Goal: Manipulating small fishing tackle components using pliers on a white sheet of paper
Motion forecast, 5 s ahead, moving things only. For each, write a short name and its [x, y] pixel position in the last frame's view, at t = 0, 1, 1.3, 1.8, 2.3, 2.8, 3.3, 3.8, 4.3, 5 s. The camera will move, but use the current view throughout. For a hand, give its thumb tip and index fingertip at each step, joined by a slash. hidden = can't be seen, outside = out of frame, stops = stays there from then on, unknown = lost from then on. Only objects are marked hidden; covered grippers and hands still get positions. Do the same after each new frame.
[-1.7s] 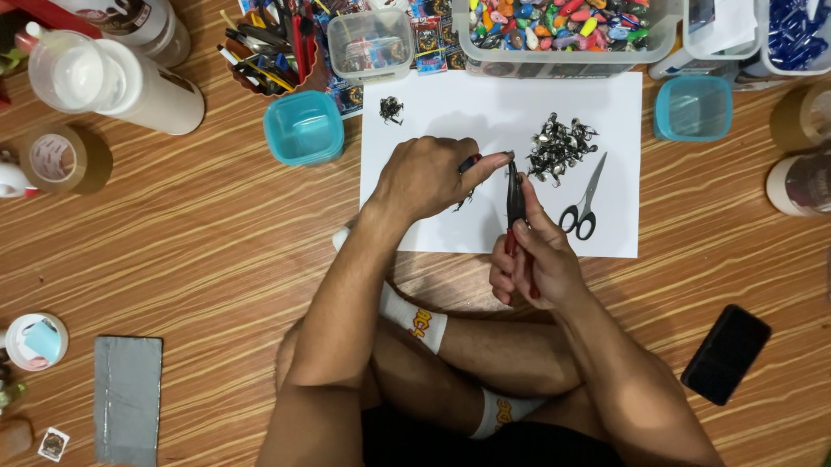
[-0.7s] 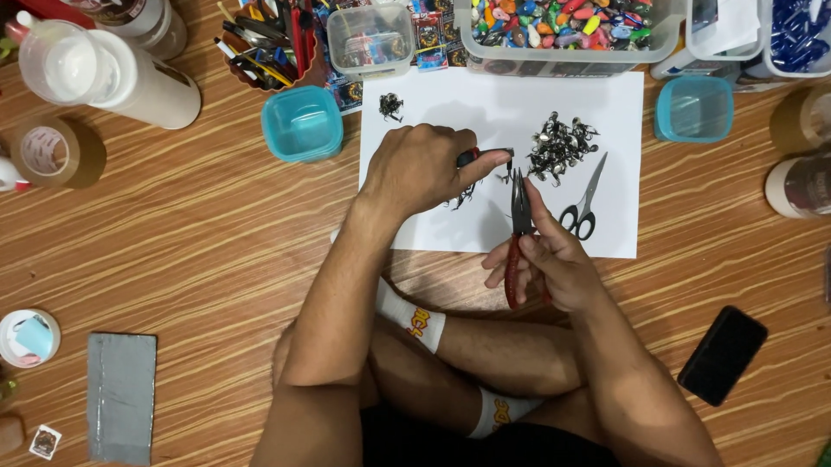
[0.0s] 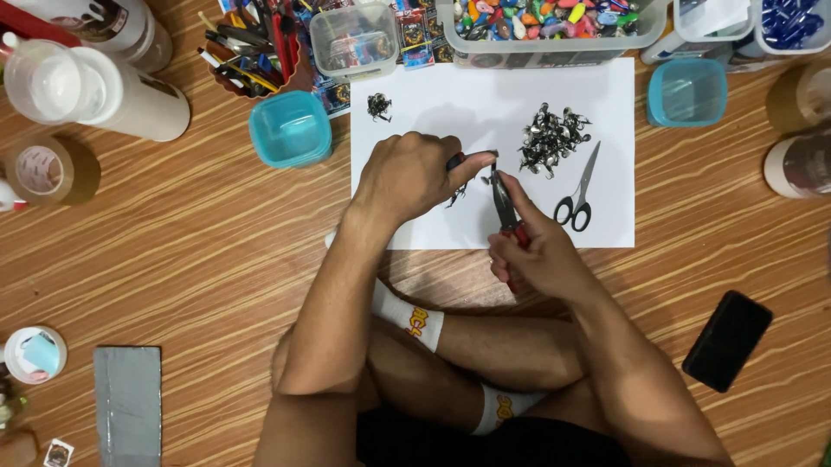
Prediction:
red-handled needle-nose pliers: [509, 221] [555, 196] [545, 200] [579, 161] [583, 189] [569, 202] [571, 201] [561, 189] [561, 180] [531, 179]
red and black blunt-nose pliers: [456, 162] [451, 159] [456, 165] [477, 153] [487, 146] [489, 146] [490, 146] [465, 126] [468, 126] [439, 115]
small dark fishing hook rig: [492, 173] [495, 170] [499, 177] [523, 174] [525, 178] [517, 181] [518, 181] [505, 164] [509, 162] [501, 191]
left hand: [487, 163]/[447, 174] [485, 159]/[448, 173] [488, 164]/[454, 180] [496, 167]/[491, 150] [514, 163]/[509, 165] [514, 160]/[510, 164] [514, 158]/[510, 162] [492, 143]/[491, 144] [494, 142]/[490, 145] [463, 127]/[466, 125]
right hand: [497, 241]/[502, 171] [521, 202]/[533, 169] [505, 190]/[512, 183] [549, 170]/[542, 176] [534, 182]/[539, 182] [519, 194]/[527, 186] [519, 194]/[527, 186] [517, 192]/[523, 181] [519, 188]/[523, 178] [504, 201]/[507, 203]

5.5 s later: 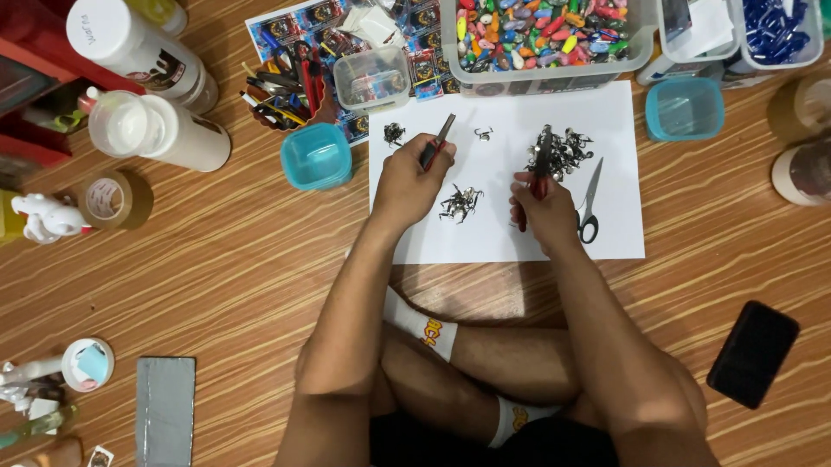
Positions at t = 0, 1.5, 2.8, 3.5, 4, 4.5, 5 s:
red-handled needle-nose pliers: [540, 176] [565, 177] [558, 224] [548, 197] [493, 232] [500, 231] [506, 230]
red and black blunt-nose pliers: [434, 145] [477, 181] [474, 189] [463, 180] [441, 167] [445, 171] [447, 176]
small dark fishing hook rig: hidden [489, 190] [515, 193] [502, 188] [477, 172] [482, 179] [484, 185]
left hand: [450, 152]/[450, 158] [479, 196]/[485, 191] [480, 190]/[483, 195] [475, 189]/[460, 188] [449, 174]/[436, 178] [456, 178]/[439, 182] [466, 181]/[444, 185]
right hand: [516, 187]/[517, 180] [540, 187]/[537, 180] [529, 201]/[532, 207] [522, 201]/[524, 191] [496, 257]/[495, 197] [501, 251]/[505, 188] [512, 244]/[502, 189]

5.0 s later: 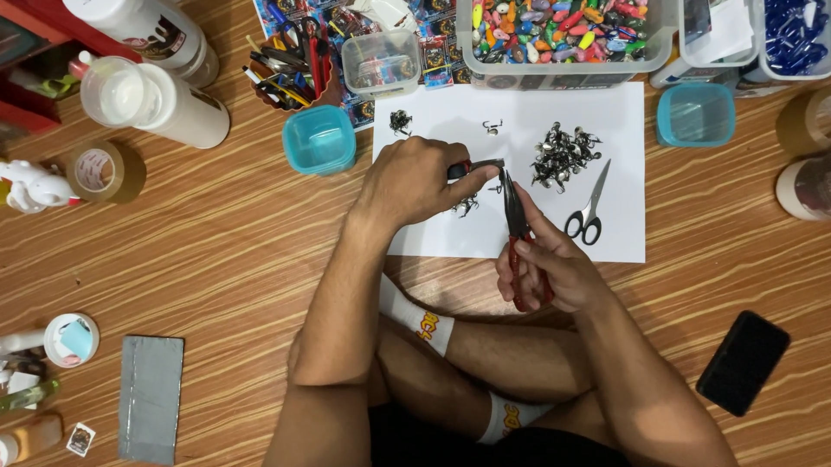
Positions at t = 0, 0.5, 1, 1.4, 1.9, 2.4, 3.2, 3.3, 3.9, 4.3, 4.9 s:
red-handled needle-nose pliers: [518, 227] [519, 227] [521, 226] [505, 235] [504, 222] [503, 226] [503, 215] [501, 222] [545, 204] [545, 196] [574, 174]
red and black blunt-nose pliers: [464, 169] [465, 171] [462, 171] [459, 169] [462, 169] [466, 172] [467, 165] [464, 162] [456, 158] [466, 166] [491, 158]
small dark fishing hook rig: [500, 180] [501, 184] [500, 183] [501, 177] [502, 175] [503, 181] [504, 169] [504, 167] [496, 165] [503, 173] [525, 184]
left hand: [484, 175]/[458, 177] [490, 177]/[460, 183] [488, 174]/[456, 184] [485, 172]/[457, 181] [486, 174]/[460, 182] [492, 177]/[464, 182] [497, 169]/[471, 171] [496, 164]/[468, 169] [487, 157]/[457, 173] [495, 164]/[468, 177] [511, 170]/[512, 174]
right hand: [523, 242]/[516, 186] [509, 250]/[513, 181] [525, 239]/[522, 179] [505, 251]/[513, 187] [505, 239]/[515, 183] [506, 240]/[514, 185] [505, 230]/[518, 177] [499, 239]/[524, 174] [540, 208]/[532, 177] [503, 190]/[512, 182] [546, 177]/[543, 182]

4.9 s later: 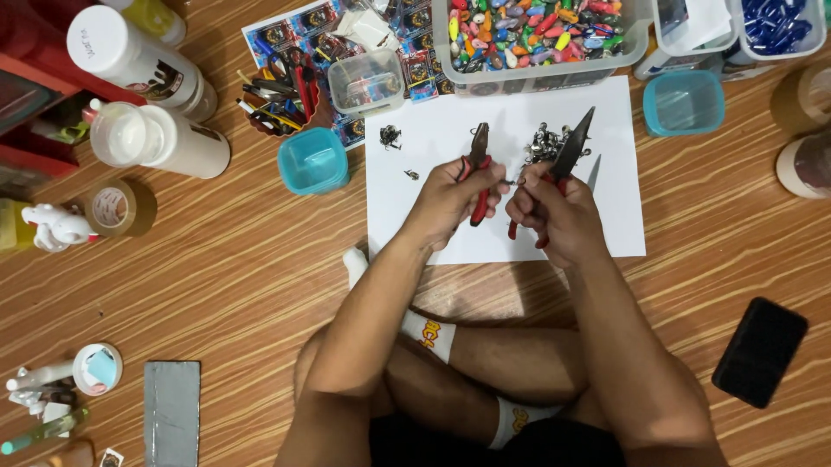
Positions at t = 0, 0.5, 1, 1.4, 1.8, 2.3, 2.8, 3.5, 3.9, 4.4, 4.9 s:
red-handled needle-nose pliers: [560, 170] [547, 191] [541, 208] [538, 210] [531, 217] [523, 219] [522, 205] [537, 174] [530, 173] [533, 165] [526, 181]
red and black blunt-nose pliers: [475, 161] [464, 182] [471, 192] [469, 193] [467, 196] [466, 200] [472, 209] [438, 181] [439, 189] [442, 182] [465, 177]
small dark fishing hook rig: [513, 183] [495, 176] [499, 185] [498, 186] [494, 191] [491, 197] [496, 218] [472, 139] stops
left hand: [495, 171]/[497, 175] [491, 190]/[498, 167] [494, 200]/[502, 174] [490, 199]/[503, 175] [483, 207]/[501, 189] [468, 211]/[489, 186] [480, 224]/[483, 212] [438, 192]/[437, 192] [440, 199]/[439, 198] [447, 192]/[441, 191] [480, 190]/[481, 187]
right hand: [532, 175]/[530, 180] [544, 207]/[535, 168] [548, 227]/[530, 193] [548, 229]/[528, 198] [529, 229]/[517, 211] [521, 231]/[512, 218] [507, 225]/[507, 217] [520, 193]/[525, 171] [516, 195]/[520, 171] [520, 186]/[519, 166] [494, 201]/[500, 185]

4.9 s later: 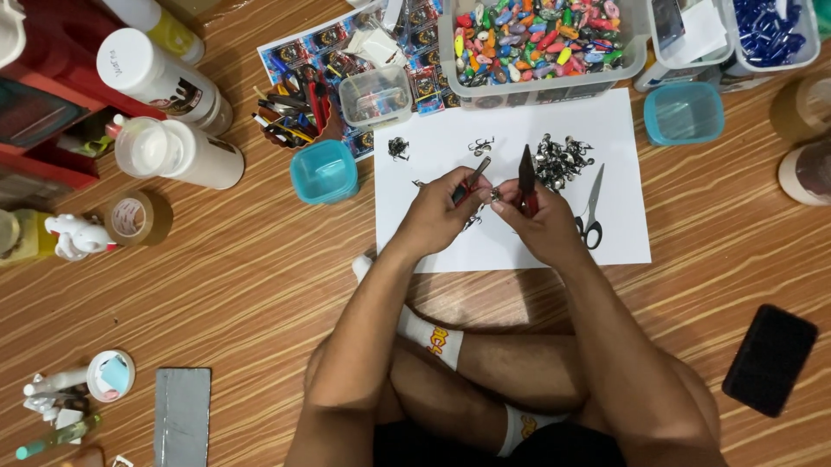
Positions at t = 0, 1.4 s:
red and black blunt-nose pliers: [467, 184] [444, 178]
left hand: [483, 196]/[483, 193] [466, 199]/[466, 187]

